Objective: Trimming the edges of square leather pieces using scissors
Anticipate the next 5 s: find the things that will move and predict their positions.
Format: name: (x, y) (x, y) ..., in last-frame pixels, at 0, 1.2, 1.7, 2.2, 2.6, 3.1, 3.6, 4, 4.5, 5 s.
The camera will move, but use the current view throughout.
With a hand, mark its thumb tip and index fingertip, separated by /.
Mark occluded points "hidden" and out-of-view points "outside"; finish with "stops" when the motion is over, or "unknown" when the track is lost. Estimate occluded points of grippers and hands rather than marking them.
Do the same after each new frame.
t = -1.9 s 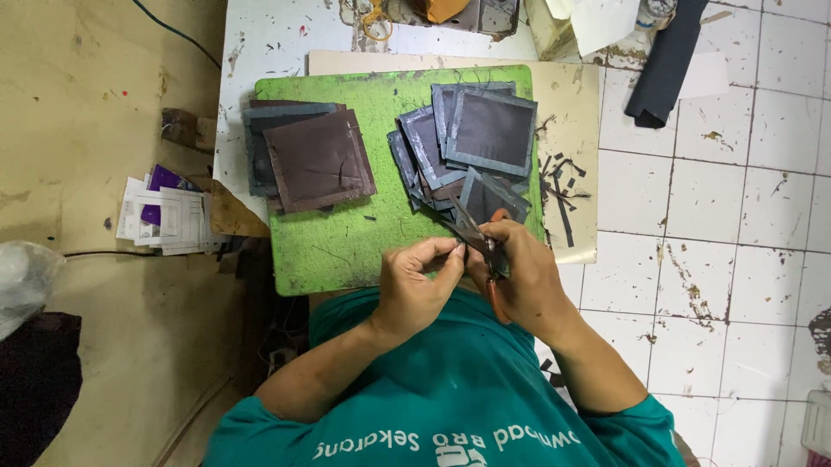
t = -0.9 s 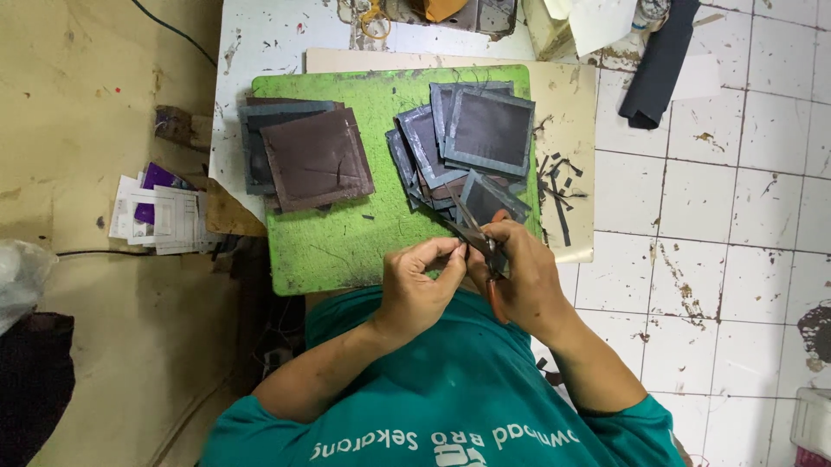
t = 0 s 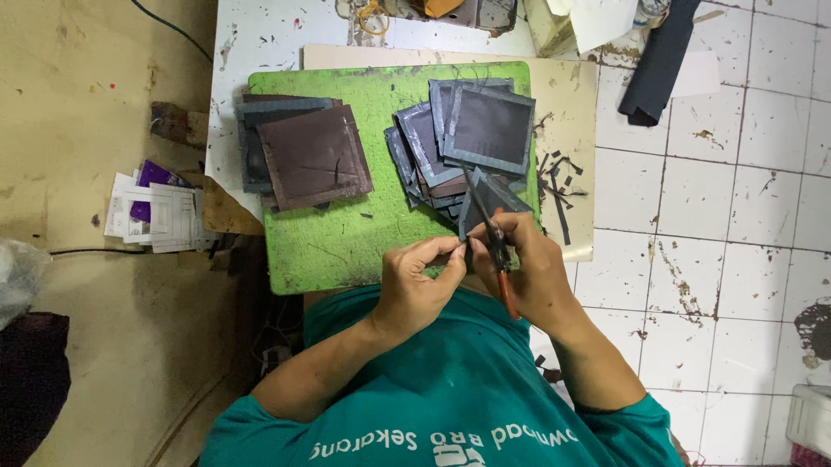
large scissors with orange-brown handles: (497, 249) (494, 295) (491, 288) (491, 282) (493, 282) (491, 279) (491, 284) (490, 280) (493, 281) (493, 286)
black square leather piece with gray border: (491, 205) (479, 187) (483, 183) (482, 186) (484, 186) (485, 192) stops
left hand: (460, 247)/(464, 243) (444, 218)/(439, 205) (447, 216)/(446, 208) (444, 213)/(444, 203) (445, 213)/(444, 203) (446, 217)/(447, 206) (445, 216)/(444, 206) (447, 217)/(445, 208) (448, 218)/(447, 208) (447, 210)/(451, 213)
right hand: (476, 242)/(483, 229) (534, 294)/(475, 317) (528, 281)/(474, 309) (517, 275)/(463, 301) (515, 271)/(470, 304) (519, 268)/(463, 297) (520, 272)/(464, 302) (514, 269)/(461, 296) (510, 273)/(473, 303) (517, 279)/(469, 305)

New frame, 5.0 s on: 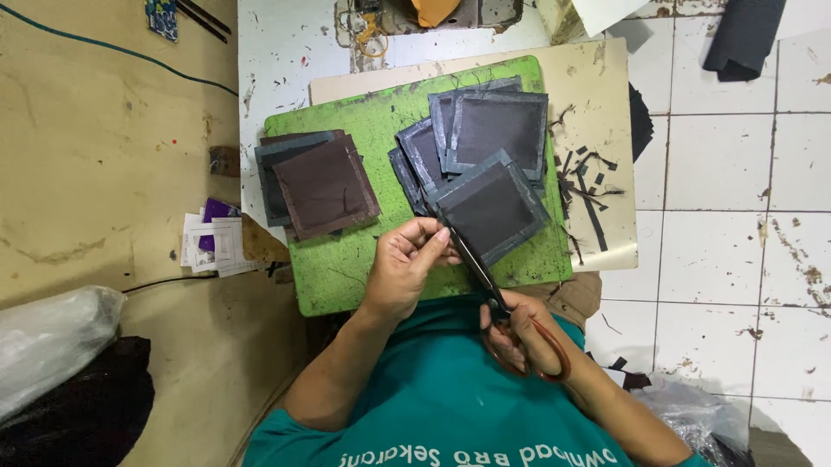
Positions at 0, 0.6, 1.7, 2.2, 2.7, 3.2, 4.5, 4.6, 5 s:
large scissors with orange-brown handles: (499, 307) (498, 301) (496, 306) (496, 307) (488, 303) (488, 302) (533, 291) stops
black square leather piece with gray border: (490, 209) (492, 214) (497, 222) (497, 222) (495, 224) (495, 225) (483, 230) stops
left hand: (447, 230)/(453, 231) (451, 234)/(458, 237) (441, 224)/(451, 227) (441, 225)/(450, 228) (445, 224)/(455, 227) (446, 229)/(455, 232) (424, 223)/(439, 219) (426, 227)/(436, 222) (455, 251)/(442, 218)
right hand: (519, 301)/(479, 325) (524, 284)/(475, 318) (521, 294)/(474, 325) (523, 289)/(472, 322) (510, 288)/(464, 317) (502, 294)/(469, 320) (571, 270)/(514, 304) stops

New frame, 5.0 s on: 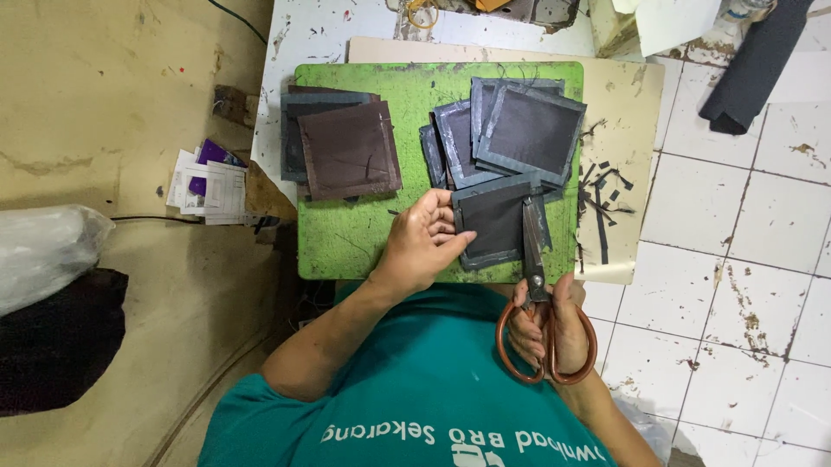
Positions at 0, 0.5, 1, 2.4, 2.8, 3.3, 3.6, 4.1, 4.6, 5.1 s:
large scissors with orange-brown handles: (538, 289) (563, 300) (571, 320) (481, 296) (534, 281) (519, 246) (525, 245) (526, 245) (525, 247) (533, 241)
black square leather piece with gray border: (500, 222) (501, 219) (501, 219) (512, 221) (514, 222) (516, 211) stops
left hand: (472, 237)/(464, 203) (556, 266)/(532, 188) (536, 219)/(544, 182) (465, 211)/(470, 214) (472, 216)/(477, 216) (489, 230)/(492, 225) (485, 233)/(490, 229) stops
right hand: (574, 276)/(513, 298) (601, 296)/(541, 314) (606, 315)/(547, 331) (516, 294)/(457, 312) (503, 289)/(501, 284) (494, 234)/(502, 224) (501, 230)/(510, 223) (500, 234)/(509, 228) (500, 238)/(513, 230) (504, 233)/(519, 222)

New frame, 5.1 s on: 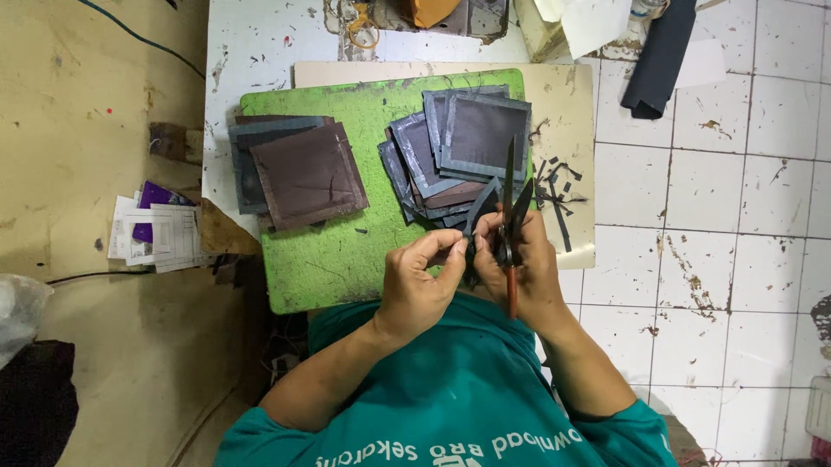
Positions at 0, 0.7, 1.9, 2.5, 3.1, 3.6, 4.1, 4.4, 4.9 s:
large scissors with orange-brown handles: (509, 241) (486, 294) (486, 308) (475, 299) (496, 290) (486, 307) (486, 300) (522, 294) (545, 373)
left hand: (461, 245)/(466, 238) (440, 224)/(446, 220) (440, 228)/(448, 232) (442, 229)/(450, 230) (436, 221)/(442, 220) (441, 232)/(444, 229) (443, 232)/(449, 229) (444, 228)/(447, 224) (470, 281)/(473, 270)
right hand: (480, 238)/(493, 225) (524, 294)/(462, 306) (523, 294)/(471, 334) (513, 288)/(457, 323) (538, 284)/(475, 312) (520, 300)/(471, 336) (521, 295)/(468, 323) (545, 306)/(491, 309) (556, 401)/(511, 372)

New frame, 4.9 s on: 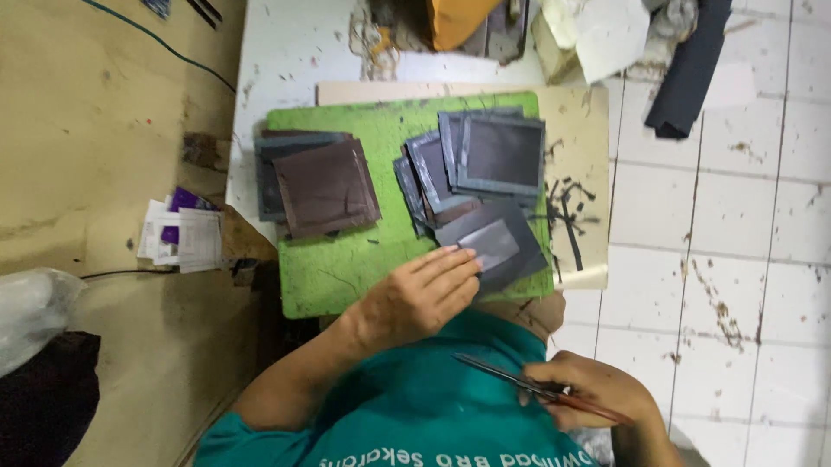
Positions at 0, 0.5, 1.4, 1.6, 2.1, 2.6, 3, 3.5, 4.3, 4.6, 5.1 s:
large scissors with orange-brown handles: (545, 390) (516, 330) (504, 320) (505, 318) (500, 314) (504, 319) (537, 314) (509, 323) (506, 323) (509, 324) (513, 321)
black square leather piece with gray border: (495, 245) (509, 244) (513, 244) (514, 243) (510, 242) (507, 241) (508, 247) stops
left hand: (473, 294)/(477, 283) (465, 249)/(468, 252) (470, 241)/(473, 241) (467, 241)/(470, 245) (461, 247)/(468, 247) (461, 242)/(472, 244) (460, 251)/(469, 249) (466, 250)/(473, 249) stops
right hand: (555, 419)/(512, 387) (551, 334)/(493, 351) (542, 319)/(482, 341) (538, 317)/(485, 339) (549, 313)/(479, 331) (548, 316)/(482, 334) (586, 326)/(507, 324) (549, 322)/(493, 347) (532, 331)/(482, 334) (539, 333)/(491, 341) (543, 325)/(495, 341)

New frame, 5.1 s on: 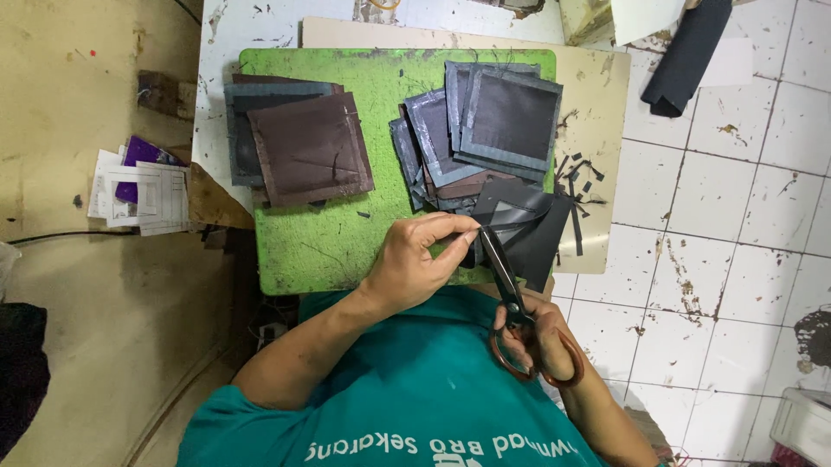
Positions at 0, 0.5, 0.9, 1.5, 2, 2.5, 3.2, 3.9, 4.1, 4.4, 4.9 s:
large scissors with orange-brown handles: (514, 309) (517, 310) (514, 312) (549, 320) (544, 318) (609, 290) (531, 260) (564, 254) (556, 251) (538, 245) (596, 228)
black square leather piece with gray border: (519, 232) (521, 233) (519, 233) (523, 235) (519, 238) (522, 265) (509, 247) (528, 251) (526, 248) (523, 239) (523, 269)
left hand: (471, 237)/(482, 228) (474, 239)/(481, 230) (469, 232)/(485, 229) (476, 245)/(489, 239) (477, 245)/(487, 241) (486, 255)/(497, 253) (503, 257)/(507, 258) (516, 256)/(513, 263) (513, 258)/(505, 264) (523, 255)/(526, 251) (517, 262)/(533, 267)
right hand: (548, 316)/(492, 327) (549, 317)/(498, 332) (533, 315)/(496, 332) (577, 321)/(533, 349) (561, 322)/(534, 347) (554, 289)/(574, 279) (525, 276)/(519, 250) (537, 258)/(543, 232) (539, 261)/(541, 236) (545, 272)/(526, 232) (535, 252)/(555, 221)

